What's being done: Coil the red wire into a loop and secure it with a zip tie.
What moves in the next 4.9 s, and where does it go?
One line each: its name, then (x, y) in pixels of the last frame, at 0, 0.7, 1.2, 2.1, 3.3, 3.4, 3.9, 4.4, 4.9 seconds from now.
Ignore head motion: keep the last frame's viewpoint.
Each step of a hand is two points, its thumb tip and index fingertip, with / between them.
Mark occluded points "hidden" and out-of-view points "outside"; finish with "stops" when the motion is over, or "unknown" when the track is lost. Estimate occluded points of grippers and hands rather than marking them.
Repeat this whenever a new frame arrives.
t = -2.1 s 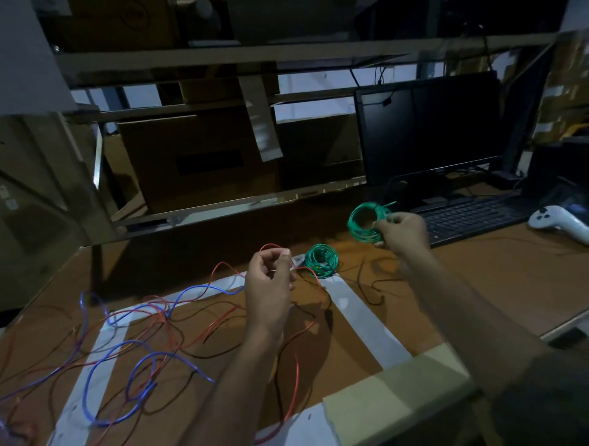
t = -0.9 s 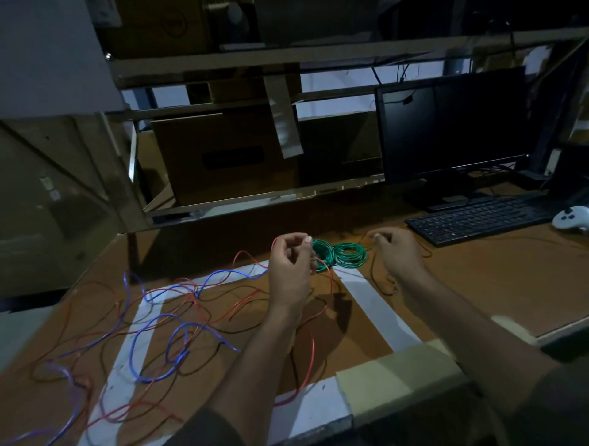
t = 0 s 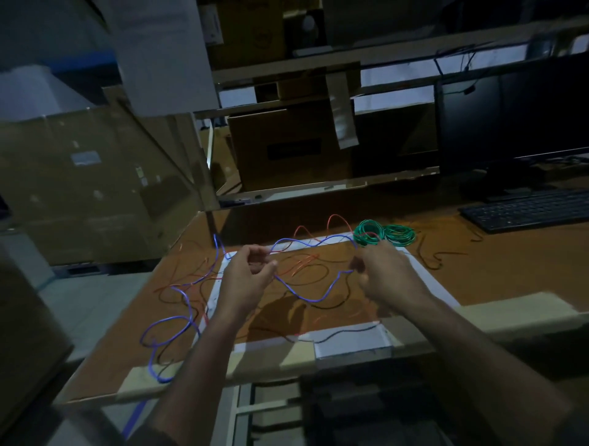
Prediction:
red wire: (290, 262) (283, 227) (266, 243) (269, 205) (245, 221) (249, 227) (280, 214) (241, 215) (261, 216)
left hand: (274, 259)/(269, 251) (280, 173)/(271, 174) (261, 193)/(255, 202) (181, 172)/(191, 177) (179, 170)/(203, 167) (215, 179)/(234, 186) (264, 200)/(280, 210) (208, 156)/(241, 158) (239, 189)/(251, 200)
right hand: (363, 267)/(350, 261) (289, 236)/(294, 208) (293, 193)/(283, 203) (279, 233)/(282, 247) (262, 233)/(261, 238) (259, 234)/(257, 235) (289, 203)/(288, 218) (260, 237)/(255, 230) (259, 189)/(260, 194)

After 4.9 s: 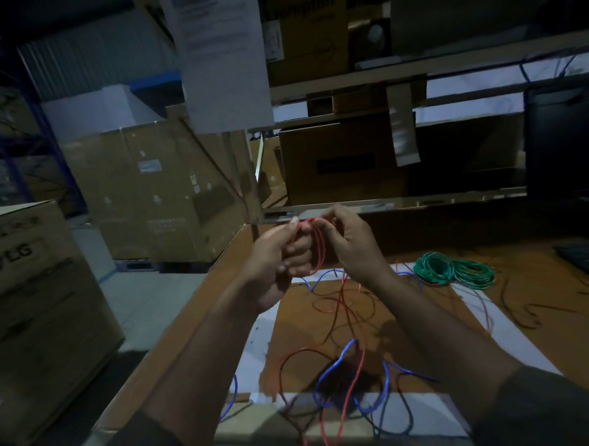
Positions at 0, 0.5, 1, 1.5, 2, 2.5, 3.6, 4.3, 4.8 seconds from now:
red wire: (318, 248) (251, 210) (276, 223) (298, 243) (249, 229) (301, 251) (278, 239) (260, 231) (282, 238)
left hand: (297, 217)/(310, 232) (194, 171)/(206, 161) (280, 221)/(290, 236) (273, 221)/(296, 222) (224, 202)/(239, 199) (289, 231)/(307, 245) (282, 234)/(295, 254) (235, 204)/(263, 198) (290, 232)/(306, 244)
right hand: (318, 217)/(318, 222) (314, 251)/(315, 252) (318, 227)/(310, 237) (314, 235)/(315, 244) (302, 273)/(305, 285) (312, 230)/(319, 240) (310, 239)/(311, 251) (315, 270)/(319, 282) (301, 264)/(294, 264)

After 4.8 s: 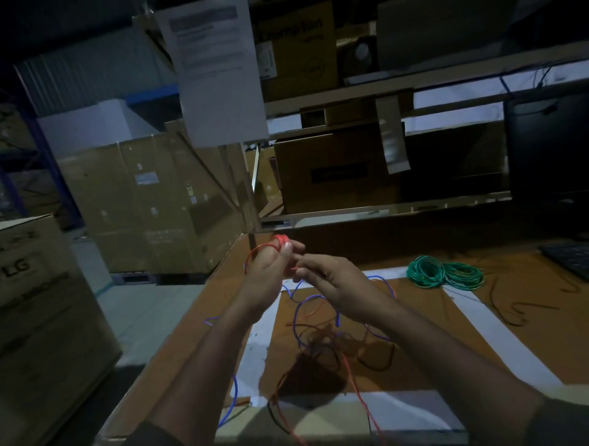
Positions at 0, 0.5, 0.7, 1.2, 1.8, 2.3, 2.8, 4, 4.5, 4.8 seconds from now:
red wire: (279, 245) (274, 233) (243, 223) (263, 219) (306, 243) (310, 228) (280, 190) (276, 226) (281, 226) (324, 246)
left hand: (287, 239)/(302, 250) (250, 215)/(249, 225) (225, 205)/(224, 207) (240, 193)/(249, 195) (316, 234)/(322, 263) (290, 202)/(295, 211) (254, 167)/(261, 176) (256, 199)/(267, 204) (295, 224)/(317, 229) (331, 237)/(340, 259)
right hand: (298, 269)/(291, 269) (329, 271)/(337, 276) (329, 285)/(335, 273) (319, 259)/(310, 261) (334, 243)/(336, 242) (358, 255)/(359, 240) (367, 240)/(366, 243) (362, 259)/(361, 267) (357, 256)/(345, 255) (362, 232)/(355, 236)

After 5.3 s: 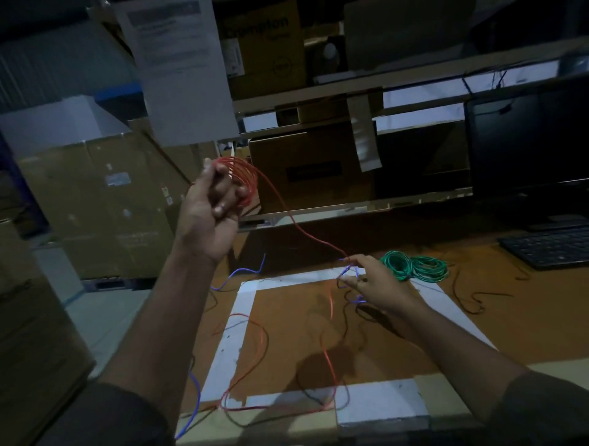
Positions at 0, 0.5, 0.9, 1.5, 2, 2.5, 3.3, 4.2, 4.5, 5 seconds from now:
red wire: (242, 182) (260, 184) (249, 199) (267, 219) (287, 208) (219, 166) (262, 222) (294, 229) (280, 221) (202, 164)
blue wire: (351, 274) (356, 329) stops
left hand: (213, 159)/(226, 168) (240, 164)/(254, 175) (226, 179)/(231, 184) (284, 217)/(304, 235) (266, 183)/(274, 198) (189, 147)/(199, 154) (244, 198)/(254, 209) (337, 225)/(335, 239) (269, 192)/(279, 208) (174, 138)/(185, 149)
right hand: (340, 275)/(346, 256) (338, 265)/(328, 252) (319, 260)/(318, 282) (319, 237)/(319, 251) (328, 272)/(330, 262) (345, 266)/(346, 274) (347, 209)/(337, 236) (330, 240)/(330, 228) (327, 258)/(333, 259) (349, 265)/(344, 278)

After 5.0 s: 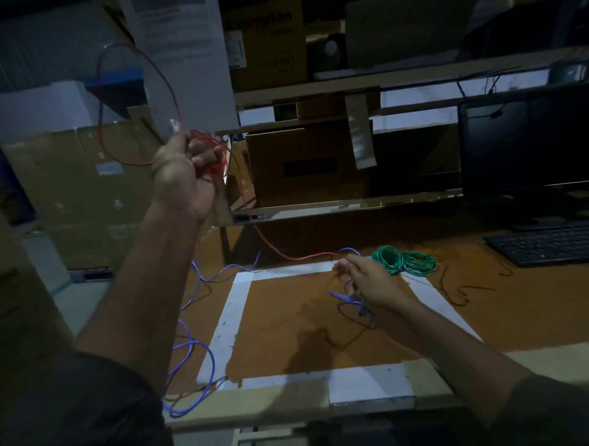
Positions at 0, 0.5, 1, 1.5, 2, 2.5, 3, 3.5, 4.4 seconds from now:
red wire: (204, 153) (239, 202) (240, 208) (226, 200) (256, 223) (271, 242) (250, 227) (264, 222) (238, 220)
left hand: (179, 125)/(190, 136) (225, 170)/(231, 184) (234, 181)/(237, 198) (272, 195)/(247, 213) (289, 269)/(278, 240) (262, 211)/(257, 226) (237, 199)/(244, 204) (274, 212)/(284, 239) (246, 206)/(275, 212)
right hand: (343, 257)/(337, 269) (329, 252)/(340, 270) (329, 237)/(340, 264) (324, 255)/(308, 258) (303, 191)/(309, 179) (328, 245)/(347, 238) (327, 222)/(323, 231) (294, 225)/(289, 231) (278, 256)/(271, 263)

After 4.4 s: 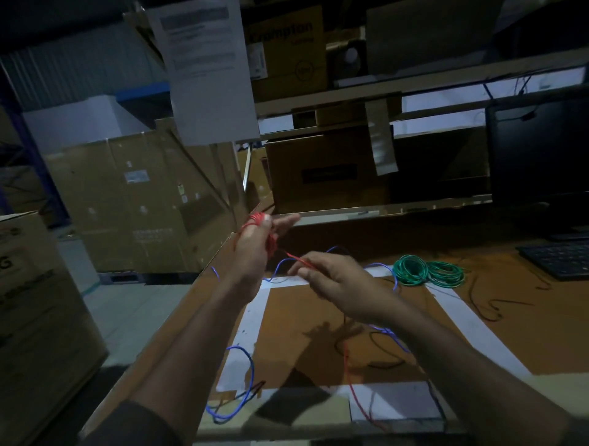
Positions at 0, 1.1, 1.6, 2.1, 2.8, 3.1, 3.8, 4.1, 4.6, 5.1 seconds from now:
red wire: (260, 229) (278, 240) (275, 239) (269, 242) (293, 265) (305, 273) (337, 312) (326, 288) (325, 279) (319, 278)
left hand: (268, 215)/(296, 221) (289, 231)/(302, 253) (255, 210)/(268, 216) (288, 240)/(294, 259) (304, 259)/(303, 279) (309, 266)/(306, 283) (333, 296)/(309, 305) (325, 274)/(334, 291) (313, 251)/(328, 277) (310, 254)/(310, 274)
right hand: (299, 266)/(293, 273) (313, 232)/(311, 242) (325, 280)/(323, 282) (295, 287)/(305, 283) (322, 273)/(307, 262) (313, 286)/(304, 243) (338, 335)/(308, 280) (332, 289)/(326, 280) (330, 262)/(321, 261) (321, 266)/(311, 251)

